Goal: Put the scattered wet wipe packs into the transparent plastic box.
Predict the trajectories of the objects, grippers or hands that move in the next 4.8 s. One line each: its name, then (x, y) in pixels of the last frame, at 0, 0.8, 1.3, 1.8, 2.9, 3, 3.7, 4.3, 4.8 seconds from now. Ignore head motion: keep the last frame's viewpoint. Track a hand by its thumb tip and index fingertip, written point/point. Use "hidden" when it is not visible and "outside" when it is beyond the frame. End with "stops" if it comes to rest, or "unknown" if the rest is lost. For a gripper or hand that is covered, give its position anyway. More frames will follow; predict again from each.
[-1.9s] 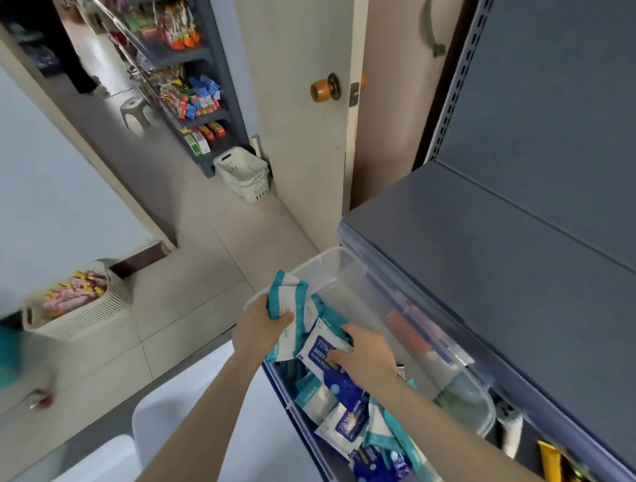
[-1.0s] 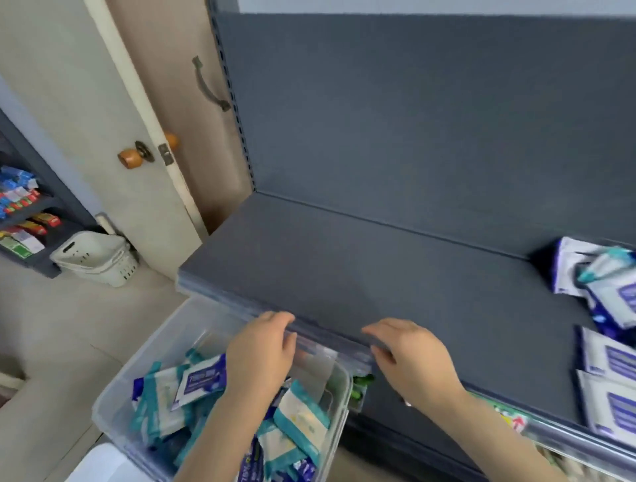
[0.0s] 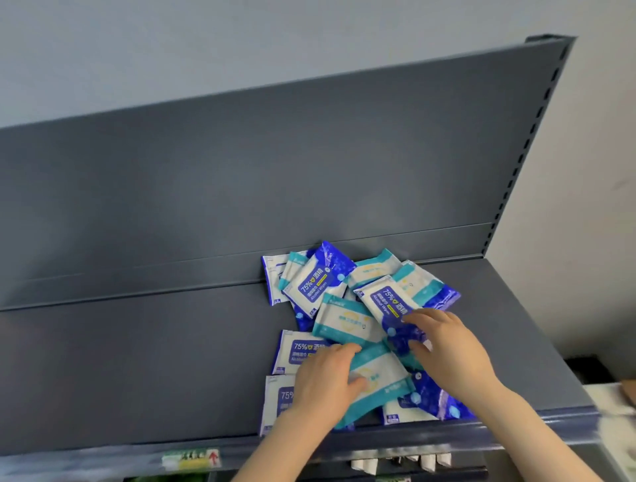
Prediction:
bunch of teal wet wipe packs: (376, 380) (355, 324) (305, 315) (288, 369) (170, 427) (134, 445) outside outside outside
bunch of blue and teal wipe packs: (396, 312) (430, 313) (388, 345) (387, 354) (263, 375) (232, 386) outside outside outside
left hand: (371, 371)/(363, 339) (354, 314)/(355, 288) (298, 302)/(295, 292) (283, 355)/(278, 355) (143, 420)/(136, 425) (100, 440)/(92, 443) outside outside outside
right hand: (411, 338)/(400, 312) (438, 313)/(430, 292) (375, 338)/(386, 305) (369, 345)/(392, 315) (229, 363)/(261, 349) (194, 377)/(225, 359) outside outside outside

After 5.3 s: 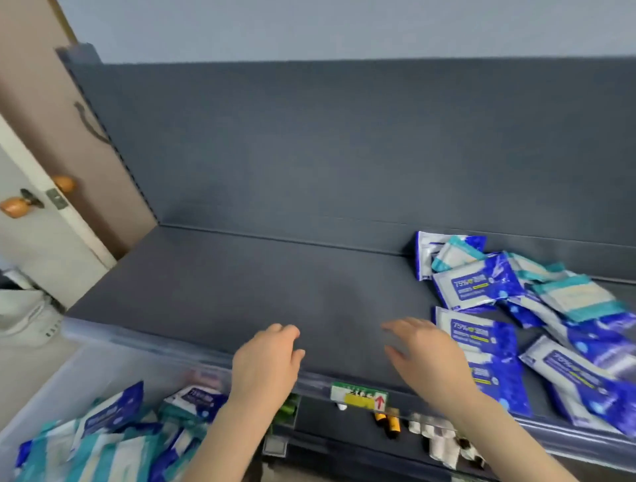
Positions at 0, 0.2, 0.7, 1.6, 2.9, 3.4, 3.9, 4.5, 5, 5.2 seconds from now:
bunch of blue alcohol wipe packs: (492, 383) (492, 383) (496, 379) (495, 347) (482, 313) (323, 366) (116, 468) outside outside outside
bunch of blue alcohol wipe packs: (576, 378) (576, 378) (586, 377) (623, 413) (541, 312) (402, 330) (224, 403) (173, 450) (184, 448) (185, 448)
left hand: (306, 339)/(303, 325) (394, 336)/(388, 322) (501, 381)/(483, 341) (497, 338)/(475, 315) (468, 306)/(438, 308) (310, 353)/(283, 364) (126, 447)/(97, 463) outside outside outside
right hand: (385, 339)/(375, 315) (479, 337)/(469, 312) (565, 368)/(575, 346) (597, 393)/(587, 364) (533, 306)/(539, 291) (393, 326)/(400, 309) (229, 397)/(235, 375) (178, 448)/(181, 426) (190, 440)/(190, 428) (200, 434)/(192, 430)

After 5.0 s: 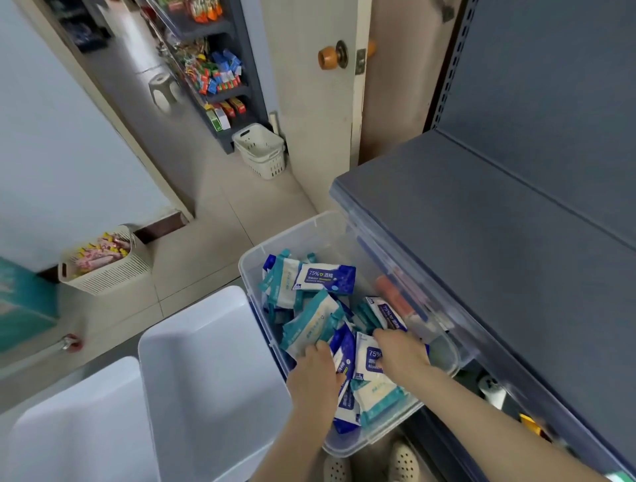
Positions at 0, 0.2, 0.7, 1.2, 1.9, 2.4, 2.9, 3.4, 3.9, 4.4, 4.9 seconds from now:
bunch of blue alcohol wipe packs: (342, 366) (340, 366) (339, 383) stops
bunch of teal and blue wipe packs: outside outside outside outside outside outside outside outside outside outside (471, 388)
left hand: (345, 367)/(324, 348) (339, 371)/(322, 351) (424, 323)/(424, 303) outside outside outside outside outside outside outside (535, 424)/(498, 386)
right hand: (377, 353)/(380, 344) (388, 357)/(380, 346) (483, 358)/(468, 335) outside outside outside outside outside outside outside outside

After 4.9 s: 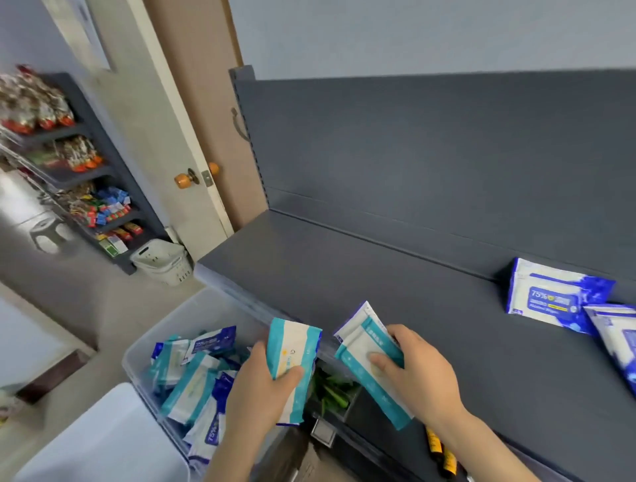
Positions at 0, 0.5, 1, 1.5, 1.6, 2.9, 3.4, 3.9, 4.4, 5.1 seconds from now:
bunch of teal and blue wipe packs: (292, 368) (166, 400) (173, 383) (194, 383) (194, 382) hidden hidden hidden hidden hidden
bunch of teal and blue wipe packs: (373, 366) (242, 377) (230, 395) (238, 397) (237, 398) hidden hidden hidden hidden hidden
bunch of teal and blue wipe packs: outside outside outside outside outside outside outside outside (610, 380) (574, 383)
left hand: (299, 361)/(277, 349) (172, 403)/(157, 396) (173, 393)/(162, 388) (193, 399)/(182, 385) (192, 400)/(182, 385) (582, 356)/(587, 349) outside (619, 315)/(628, 326) outside (617, 365)/(586, 333)
right hand: (371, 349)/(376, 336) (248, 368)/(257, 353) (236, 385)/(235, 373) (249, 381)/(243, 376) (249, 383)/(241, 373) outside outside outside outside outside

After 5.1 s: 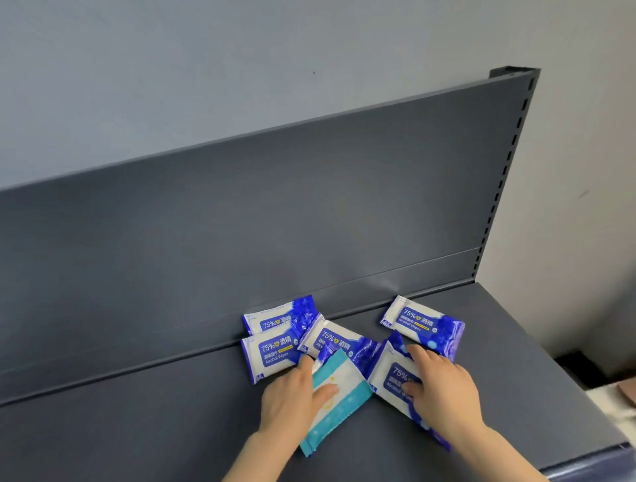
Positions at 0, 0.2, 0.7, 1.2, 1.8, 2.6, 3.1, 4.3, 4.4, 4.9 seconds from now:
bunch of teal and blue wipe packs: (335, 400) (315, 394) (242, 454) outside outside outside outside outside stops
bunch of blue alcohol wipe packs: (405, 388) (394, 372) (323, 392) (227, 481) outside outside outside outside stops
left hand: (338, 377)/(315, 358) (312, 371)/(288, 369) (231, 434)/(205, 439) outside outside outside outside outside outside (204, 479)/(209, 462)
right hand: (402, 372)/(402, 340) (397, 359)/(395, 328) (325, 382)/(316, 350) outside/(215, 441) outside outside outside outside outside (306, 443)/(299, 426)

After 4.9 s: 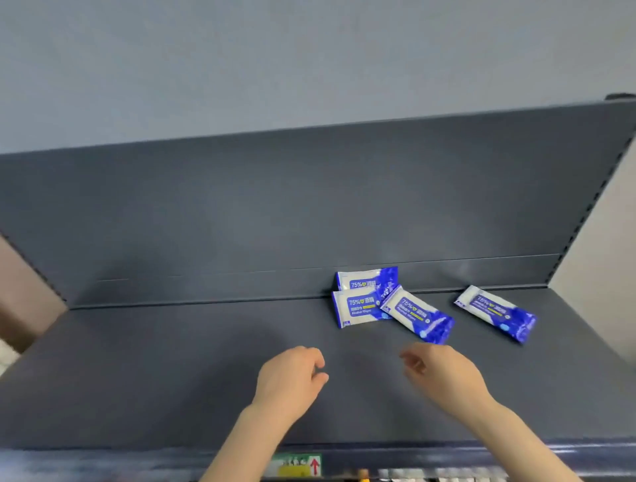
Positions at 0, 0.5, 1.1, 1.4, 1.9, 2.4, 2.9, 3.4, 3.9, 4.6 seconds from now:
bunch of blue alcohol wipe packs: (417, 314) (414, 320) (411, 327) (366, 315) (344, 346) (291, 355) (274, 349) (225, 437) outside outside
bunch of blue alcohol wipe packs: (495, 313) (513, 285) (513, 277) (487, 284) (402, 266) (364, 288) (338, 292) (305, 349) outside outside
left hand: (327, 366)/(326, 359) (430, 309)/(444, 295) (431, 303)/(426, 300) (380, 290)/(374, 278) (350, 316)/(343, 311) (295, 324)/(287, 317) (264, 315)/(255, 317) (204, 409)/(194, 416) outside outside
right hand: (407, 361)/(397, 351) (488, 308)/(487, 293) (485, 313)/(483, 279) (474, 307)/(461, 294) (403, 309)/(390, 293) (362, 301)/(360, 287) (339, 306)/(339, 294) (287, 355)/(287, 346) (177, 474)/(166, 465) outside

